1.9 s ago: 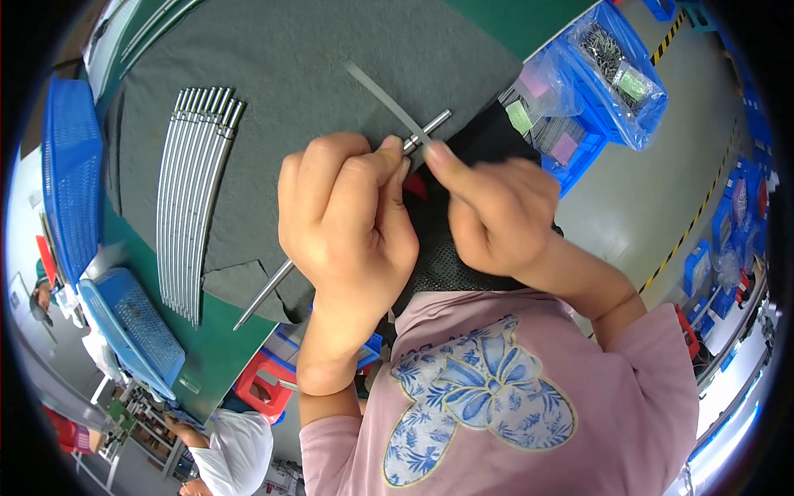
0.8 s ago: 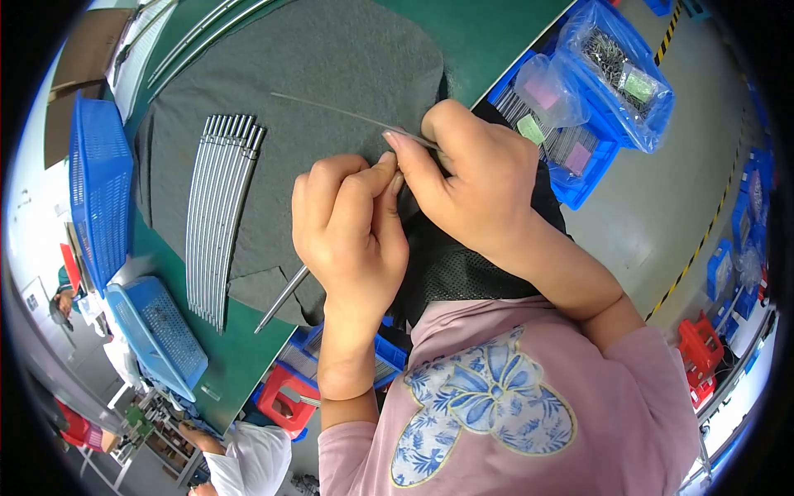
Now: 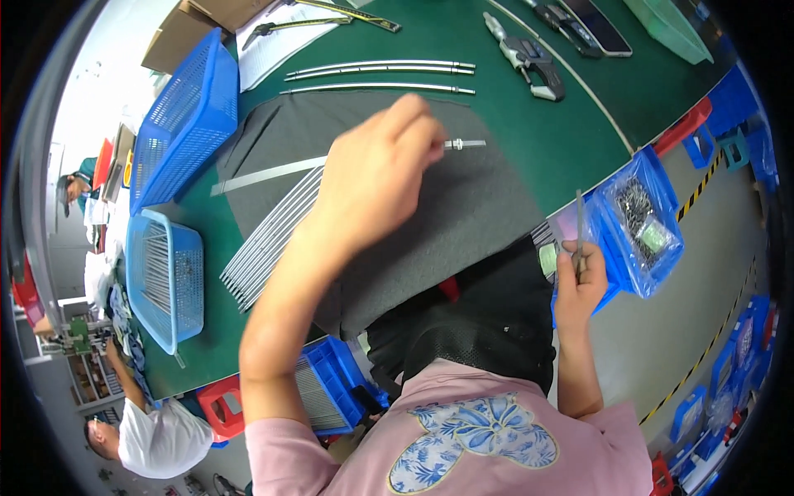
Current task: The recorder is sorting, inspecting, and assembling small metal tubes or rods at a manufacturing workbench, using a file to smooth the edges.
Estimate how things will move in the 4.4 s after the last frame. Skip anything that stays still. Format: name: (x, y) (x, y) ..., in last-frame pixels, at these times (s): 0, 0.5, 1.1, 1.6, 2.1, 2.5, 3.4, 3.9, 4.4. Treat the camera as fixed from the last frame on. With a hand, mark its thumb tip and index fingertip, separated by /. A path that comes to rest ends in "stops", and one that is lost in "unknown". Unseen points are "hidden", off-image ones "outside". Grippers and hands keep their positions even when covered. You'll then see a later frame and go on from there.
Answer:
flat metal hand file: (579, 236) (567, 244) (538, 240) (519, 232) (479, 248) (475, 243) (485, 267) (476, 247) (472, 240)
steel rod with collar: (345, 157) (367, 92) stops
steel rod with collar: (285, 242) (285, 242) (308, 246) (358, 286) (398, 282) (401, 282) (406, 278) stops
left hand: (432, 154)/(430, 145) (375, 119)/(370, 112) (347, 224)/(346, 215) (392, 271)/(398, 252) (456, 254)/(458, 244) (460, 252)/(459, 248) (460, 254)/(456, 257) stops
right hand: (559, 252)/(565, 246) (549, 262)/(552, 254) (536, 268)/(537, 250) (529, 263)/(532, 237) (500, 285)/(493, 252) (503, 292)/(485, 255) (500, 303)/(489, 268) (501, 303)/(487, 268) (506, 298)/(486, 260)

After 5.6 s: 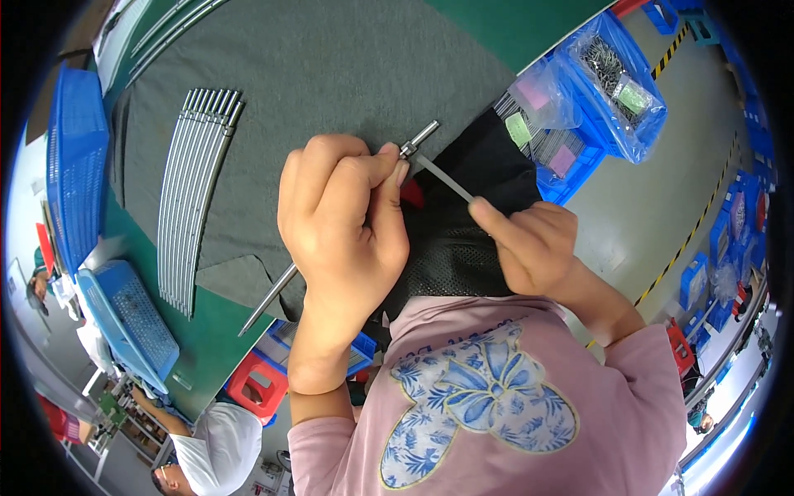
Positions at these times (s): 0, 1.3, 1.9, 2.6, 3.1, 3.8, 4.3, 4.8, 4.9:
flat metal hand file: (457, 188) (421, 90) (410, 135) (401, 127) (396, 121) (434, 87) (432, 112) (478, 119) (478, 123)
steel rod with collar: (334, 223) (332, 223) (337, 222) (336, 225) (338, 222) (337, 221) (333, 232) (342, 250) (342, 251)
left hand: (393, 165)/(386, 168) (391, 171)/(383, 162) (393, 166)/(391, 157) (394, 168)/(392, 156) (394, 169)/(394, 155) (395, 168)/(392, 159) (392, 179)/(385, 169) (403, 203)/(401, 194) (405, 204)/(403, 195)
right hand: (503, 223)/(475, 188) (453, 146)/(462, 103) (457, 197)/(438, 161) (472, 190)/(442, 159) (465, 187)/(434, 153) (444, 141)/(454, 102) (426, 166)/(428, 131) (465, 168)/(468, 161) (468, 172)/(464, 158)

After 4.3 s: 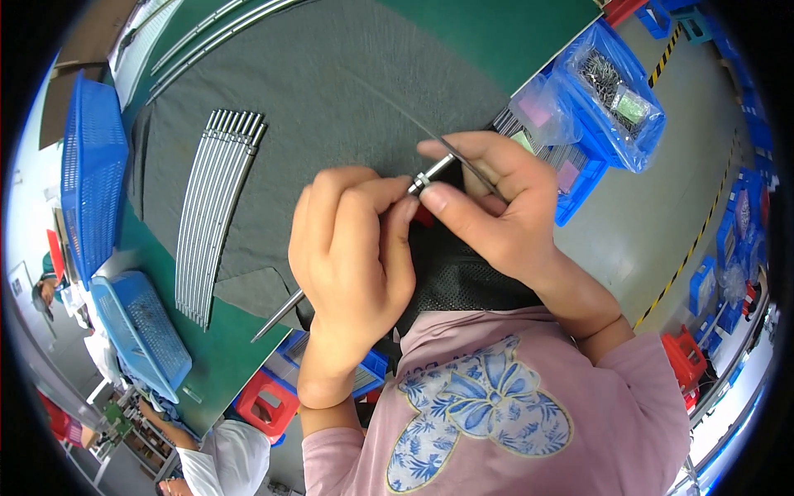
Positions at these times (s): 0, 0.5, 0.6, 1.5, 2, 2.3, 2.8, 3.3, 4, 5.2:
flat metal hand file: (434, 134) (477, 138) (476, 142) (472, 199) (453, 166) (429, 172) (426, 177) (411, 157) (419, 161) (424, 161)
steel rod with collar: (347, 246) (355, 262) (356, 262) (346, 257) (341, 252) (340, 241) (343, 243) stops
left hand: (401, 196)/(394, 187) (411, 217)/(409, 209) (413, 219)/(411, 210) (410, 207)/(415, 206) (400, 195)/(393, 185) (396, 189)/(391, 179) (402, 188)/(397, 185) (407, 190)/(398, 192) stops
right hand: (431, 183)/(432, 152) (466, 183)/(469, 178) (469, 187)/(465, 174) (472, 197)/(476, 189) (499, 199)/(483, 164) (479, 207)/(454, 171) (485, 237)/(451, 192) (487, 230)/(444, 181) (462, 214)/(436, 176) (507, 232)/(456, 179)

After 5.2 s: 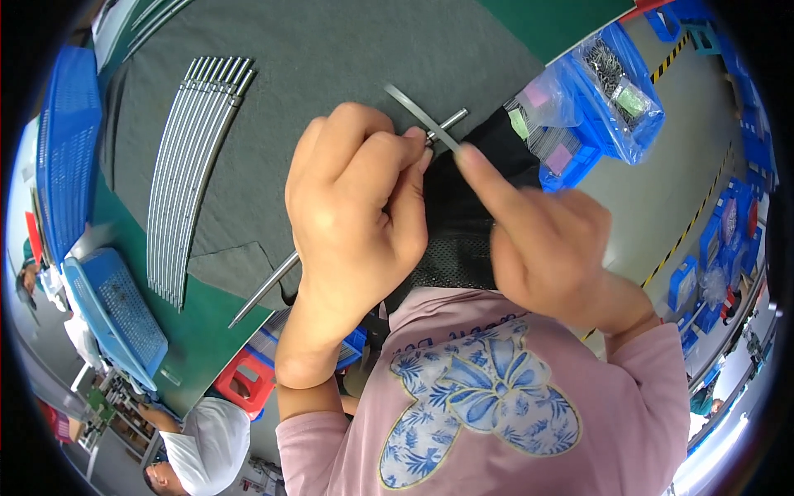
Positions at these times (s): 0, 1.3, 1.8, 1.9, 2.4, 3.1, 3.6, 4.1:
flat metal hand file: (434, 126) (413, 106) (420, 118) (419, 113) (397, 100) (513, 160) (538, 73) (504, 58)
left hand: (410, 155)/(407, 159) (410, 155)/(404, 160) (408, 153)/(404, 157) (406, 156)/(402, 158) (403, 154)/(399, 157) (399, 159)/(393, 152) (400, 163)/(394, 154) (400, 152)/(397, 144)
right hand: (517, 211)/(471, 148) (471, 190)/(444, 139) (497, 196)/(454, 137) (484, 202)/(453, 148) (466, 180)/(438, 132) (519, 196)/(515, 155) (498, 108)/(502, 108) (487, 86)/(516, 98)

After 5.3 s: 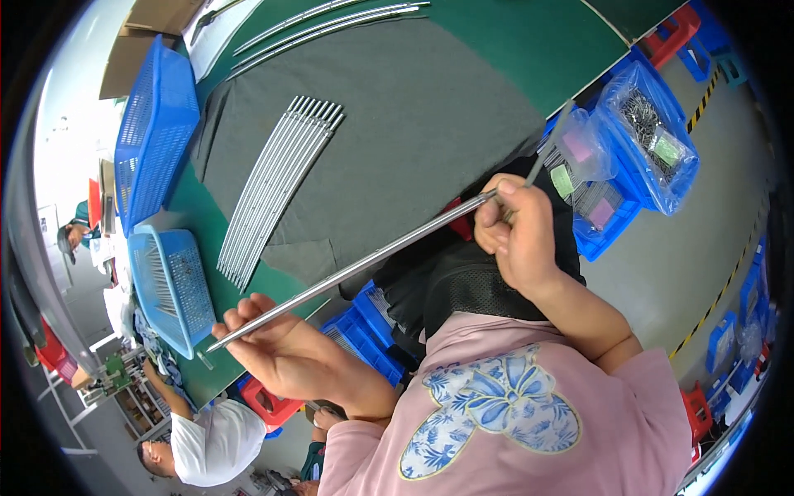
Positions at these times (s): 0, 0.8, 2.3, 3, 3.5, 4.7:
flat metal hand file: (542, 156) (510, 172) (502, 204) (501, 197) (492, 178) (511, 193)
steel rod with collar: (347, 270) (401, 219) (408, 216) (409, 217) (409, 218) (394, 237)
left hand: (228, 345)/(217, 323) (464, 190)/(464, 178) (468, 186)/(468, 180) (473, 185)/(469, 186) (472, 187)/(467, 191) (479, 203)/(477, 194)
right hand: (503, 177)/(490, 216) (518, 197)/(509, 219) (534, 252)/(516, 210) (520, 238)/(507, 200) (538, 245)/(512, 198) (517, 233)/(513, 197)

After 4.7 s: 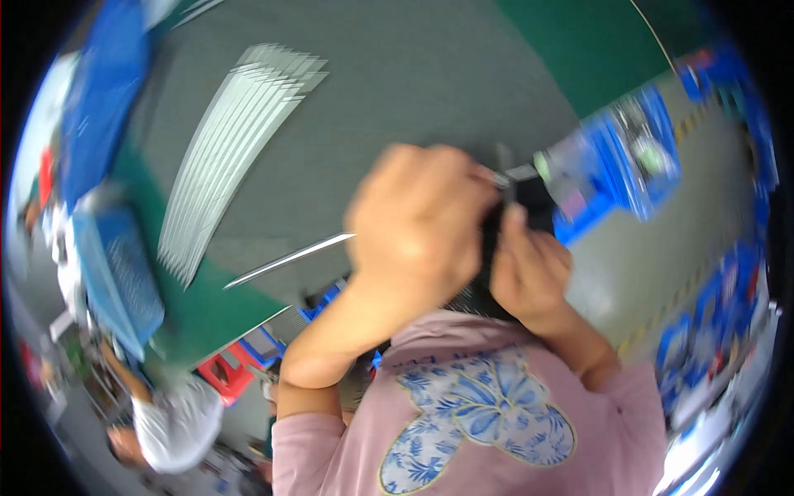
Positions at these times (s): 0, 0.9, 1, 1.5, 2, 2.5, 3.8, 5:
flat metal hand file: (509, 188) (513, 132) (513, 125) (515, 189) (503, 189) (488, 149) (607, 154) (499, 179)
steel rod with collar: (372, 228) (398, 190) (385, 202) (388, 212) (388, 212) (390, 215) (390, 208) (387, 201)
left hand: (477, 200)/(478, 191) (510, 180)/(501, 175) (493, 178)/(489, 179) (473, 189)/(482, 176) (470, 182)/(470, 183) (469, 177)/(469, 181) (461, 183)/(461, 170) (464, 179)/(460, 170)
right hand: (506, 232)/(512, 196) (533, 196)/(530, 163) (522, 194)/(519, 153) (520, 238)/(518, 195) (497, 224)/(500, 187) (493, 210)/(495, 179) (545, 173)/(538, 171) (516, 217)/(502, 218)

